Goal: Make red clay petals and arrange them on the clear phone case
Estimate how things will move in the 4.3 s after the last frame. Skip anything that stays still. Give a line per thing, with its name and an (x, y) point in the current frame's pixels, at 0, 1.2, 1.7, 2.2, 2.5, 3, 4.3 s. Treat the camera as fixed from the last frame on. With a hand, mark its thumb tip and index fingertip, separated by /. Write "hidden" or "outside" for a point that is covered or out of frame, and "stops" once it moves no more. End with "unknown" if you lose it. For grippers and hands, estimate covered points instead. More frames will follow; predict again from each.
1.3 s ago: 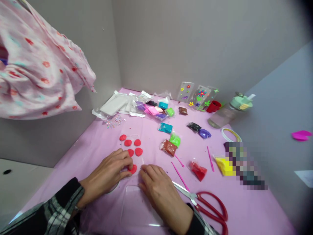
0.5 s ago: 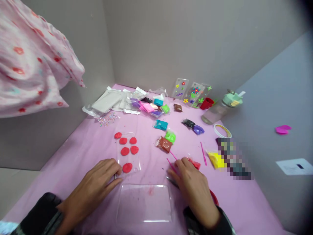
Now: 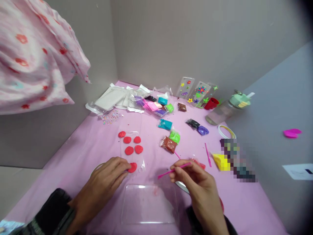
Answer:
thin pink sculpting stick: (174, 170) (187, 170) (178, 167) stops
pink plastic clay knife: (178, 155) (178, 155) (179, 157) (190, 153) (163, 174) (149, 176) (145, 176)
right hand: (174, 166)/(173, 167) (184, 158)/(179, 166) (184, 159)/(183, 163) (197, 162)/(195, 163) (174, 181)/(169, 180) (157, 185)/(149, 181) (154, 187)/(144, 186)

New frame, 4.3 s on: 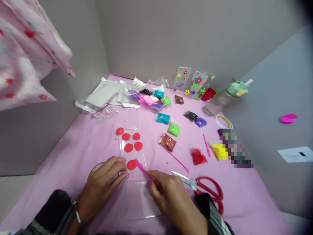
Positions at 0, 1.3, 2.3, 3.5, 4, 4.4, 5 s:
pink plastic clay knife: (145, 172) (142, 161) (137, 157) (146, 180) (145, 174) stops
left hand: (126, 173)/(130, 171) (123, 172)/(130, 174) (123, 172)/(123, 175) (130, 172)/(131, 172) (130, 172)/(131, 170) (130, 172)/(130, 171) (130, 171)/(129, 175)
right hand: (155, 182)/(145, 182) (155, 160)/(146, 163) (150, 151)/(142, 155) (149, 193)/(143, 177) (147, 180)/(141, 166) (147, 176)/(141, 167) (148, 182)/(140, 178)

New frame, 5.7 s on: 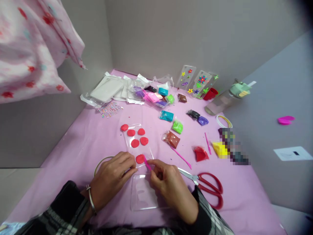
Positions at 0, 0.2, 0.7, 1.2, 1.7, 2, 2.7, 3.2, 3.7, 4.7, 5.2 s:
red clay petal: (140, 159) (140, 159) (140, 159) (140, 159) (140, 159) (140, 159) (149, 163) (167, 155) (177, 145) (173, 152) (171, 144)
clear phone case with red petals: (139, 144) (139, 144) (139, 144) (139, 144) (141, 146) (142, 146) (143, 133) stops
pink plastic clay knife: (149, 168) (149, 168) (149, 168) (151, 173) (156, 173) (154, 170) (163, 166) (183, 160) stops
left hand: (136, 167)/(135, 170) (136, 167)/(135, 171) (136, 166)/(136, 170) (137, 167)/(136, 171) (136, 169)/(139, 171) (140, 169)/(139, 173) (142, 160)/(143, 164) (153, 154)/(156, 157) (165, 149)/(161, 151) (164, 151)/(158, 153) (161, 146)/(157, 150)
right hand: (152, 173)/(144, 164) (150, 173)/(143, 164) (152, 173)/(144, 167) (153, 178)/(145, 171) (158, 179)/(151, 171) (155, 175)/(147, 168) (160, 172)/(150, 166) (168, 165)/(164, 153) (166, 149)/(166, 150) (164, 145)/(161, 149) (164, 146)/(159, 147)

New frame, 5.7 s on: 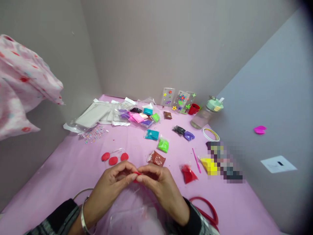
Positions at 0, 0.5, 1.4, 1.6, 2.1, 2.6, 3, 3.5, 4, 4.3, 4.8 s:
left hand: (138, 174)/(137, 177) (140, 179)/(137, 165) (136, 172)/(134, 168) (136, 170)/(134, 176) (134, 169)/(135, 172) (137, 171)/(136, 175) (137, 172)/(136, 176) (136, 170)/(135, 176) (135, 171)/(135, 173) (136, 172)/(135, 177) (137, 173)/(135, 165)
right hand: (135, 177)/(133, 176) (138, 173)/(136, 176) (136, 175)/(139, 178) (134, 178)/(137, 175) (137, 176)/(141, 176) (137, 176)/(138, 170) (137, 175)/(138, 175) (138, 173)/(136, 173) (135, 176)/(134, 176) (134, 178)/(133, 181) (137, 175)/(136, 179)

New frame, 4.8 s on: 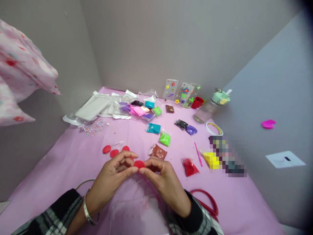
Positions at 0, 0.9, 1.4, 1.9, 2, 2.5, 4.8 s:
red clay petal: (139, 164) (131, 161) (119, 145) stops
bag of red clay: (190, 167) (190, 167) (190, 167) (190, 167) (190, 167) (190, 167) (176, 173)
left hand: (138, 166)/(136, 158) (130, 156)/(130, 158) (119, 142)/(120, 143) (118, 140)/(121, 141) (118, 140)/(122, 140) (109, 133)/(112, 135) unknown
right hand: (138, 168)/(137, 171) (140, 167)/(137, 164) (141, 167)/(138, 165) (141, 168)/(137, 166) (141, 168)/(137, 167) (137, 176)/(135, 183) (184, 167)/(181, 158)

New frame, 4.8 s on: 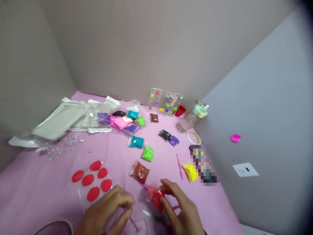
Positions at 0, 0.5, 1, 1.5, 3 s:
bag of red clay: (156, 197) (140, 214) (133, 214) (136, 204) (130, 212)
right hand: (163, 193)/(161, 181) (149, 206)/(143, 206) (141, 211)/(134, 210) (144, 207)/(142, 206) (144, 205)/(140, 209)

